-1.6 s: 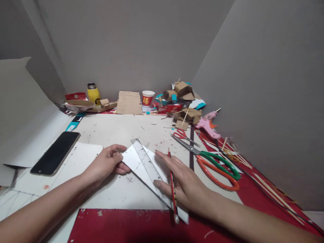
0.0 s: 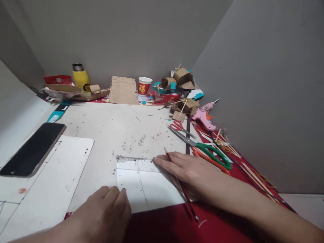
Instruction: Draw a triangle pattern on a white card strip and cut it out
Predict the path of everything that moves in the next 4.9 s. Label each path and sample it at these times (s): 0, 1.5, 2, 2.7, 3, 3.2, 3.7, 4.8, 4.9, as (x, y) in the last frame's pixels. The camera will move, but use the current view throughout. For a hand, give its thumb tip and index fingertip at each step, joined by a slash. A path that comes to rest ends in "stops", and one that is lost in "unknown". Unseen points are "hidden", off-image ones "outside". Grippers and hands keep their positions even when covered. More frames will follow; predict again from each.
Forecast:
white card strip: (156, 184) (157, 193) stops
clear plastic ruler: (156, 166) (152, 179) (151, 179) (147, 184) (146, 186) (146, 189) (148, 189) (145, 190) (145, 190)
red pencil: (181, 184) (178, 192) (181, 194) (177, 195) (175, 197) (173, 200) (171, 177) (174, 183) (175, 183)
left hand: (123, 208)/(122, 211) (128, 207)/(136, 190) (127, 207)/(135, 192) (128, 209)/(136, 192) (129, 210)/(137, 190) (128, 207)/(134, 188) (138, 216)/(133, 183) (132, 216)/(132, 184) (132, 218)/(132, 184)
right hand: (176, 172)/(154, 163) (170, 182)/(150, 172) (171, 183)/(153, 173) (173, 189)/(150, 175) (169, 190)/(148, 179) (165, 196)/(146, 189) (160, 170)/(149, 158) (164, 174)/(149, 169) (163, 175)/(149, 169)

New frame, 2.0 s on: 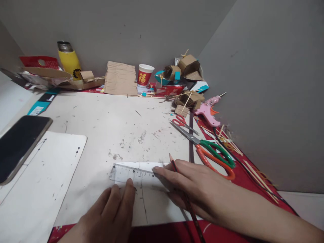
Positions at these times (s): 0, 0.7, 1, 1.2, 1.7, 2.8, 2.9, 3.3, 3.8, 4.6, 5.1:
clear plastic ruler: (151, 180) (147, 185) (146, 188) (145, 190) (147, 189) (143, 190) stops
red pencil: (188, 200) (183, 203) (182, 206) (178, 208) (176, 181) (179, 187) stops
left hand: (125, 215)/(134, 196) (126, 219)/(136, 198) (128, 220)/(136, 196) (126, 215)/(133, 192) (137, 225)/(132, 186) (131, 225)/(131, 188) (131, 226)/(131, 187) (128, 222)/(131, 186) (130, 223)/(130, 186) (115, 219)/(134, 187) (119, 219)/(134, 187)
right hand: (175, 187)/(155, 175) (177, 194)/(152, 179) (173, 196)/(150, 184) (169, 203)/(147, 194) (163, 172)/(151, 159) (166, 176)/(150, 172) stops

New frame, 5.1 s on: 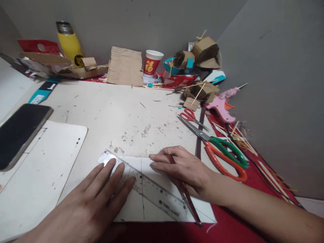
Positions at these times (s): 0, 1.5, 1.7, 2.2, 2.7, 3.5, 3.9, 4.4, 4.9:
red pencil: (184, 186) (156, 148) (157, 144) (157, 134) (158, 133) (154, 147) (152, 147) (152, 145) (155, 144)
left hand: (118, 211)/(134, 181) (127, 213)/(133, 182) (130, 218)/(133, 181) (133, 224)/(132, 181) (130, 223)/(132, 181) (133, 224)/(131, 182) stops
right hand: (170, 173)/(153, 168) (121, 154)/(125, 157) (122, 150)/(127, 152) (130, 137)/(134, 141) (131, 135)/(135, 139) (124, 156)/(125, 158) (122, 157)/(123, 158) (124, 157)/(125, 159) (132, 162)/(134, 165)

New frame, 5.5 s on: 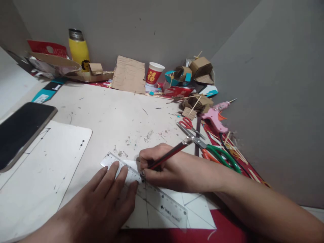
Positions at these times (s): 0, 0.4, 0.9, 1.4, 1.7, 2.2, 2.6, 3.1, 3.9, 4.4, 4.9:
white card strip: (159, 192) (159, 192) (159, 192) (159, 192) (154, 192) (155, 198) (156, 192) (155, 189) (148, 201) (131, 207) (132, 203)
clear plastic ruler: (143, 188) (143, 188) (143, 188) (137, 193) (136, 194) (138, 200) (141, 191) (142, 189) (123, 187) (111, 187) (107, 187)
red pencil: (166, 157) (169, 162) (171, 161) (211, 228) (188, 225) (187, 231) (188, 226) (192, 233) (197, 211) (197, 217) (177, 175)
left hand: (137, 229)/(135, 187) (137, 230)/(135, 187) (133, 230)/(136, 187) (129, 226)/(128, 191) (124, 223)/(125, 192) (116, 221)/(120, 208) (114, 207)/(122, 196) (106, 166)/(112, 163) (117, 152)/(112, 137) (128, 153)/(117, 141) (123, 151)/(120, 136)
right hand: (148, 175)/(155, 177) (151, 177)/(157, 181) (153, 179)/(159, 185) (171, 215)/(162, 192) (170, 226)/(156, 200) (174, 236)/(153, 203) (177, 231)/(156, 195) (180, 237)/(157, 203) (170, 204)/(156, 175) (163, 206)/(151, 170) (151, 164)/(144, 147)

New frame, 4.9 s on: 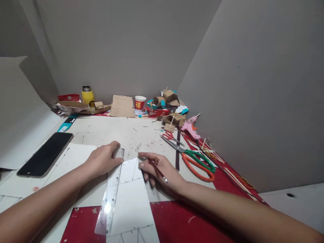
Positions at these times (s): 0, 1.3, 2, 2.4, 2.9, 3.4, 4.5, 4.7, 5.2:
white card strip: (130, 200) (130, 193) stops
clear plastic ruler: (111, 188) (116, 194) (135, 190) (134, 188) (134, 187) (133, 186) (134, 185) (133, 184) (134, 182)
red pencil: (157, 170) (153, 162) (151, 162) (152, 165) stops
left hand: (121, 159)/(119, 149) (106, 213)/(123, 178) (132, 210)/(135, 173) (135, 209)/(133, 175) (133, 211)/(132, 175) (132, 208)/(134, 172) (128, 207)/(132, 171) (128, 206)/(132, 170) (127, 204)/(133, 168)
right hand: (137, 162)/(136, 155) (138, 155)/(136, 152) stops

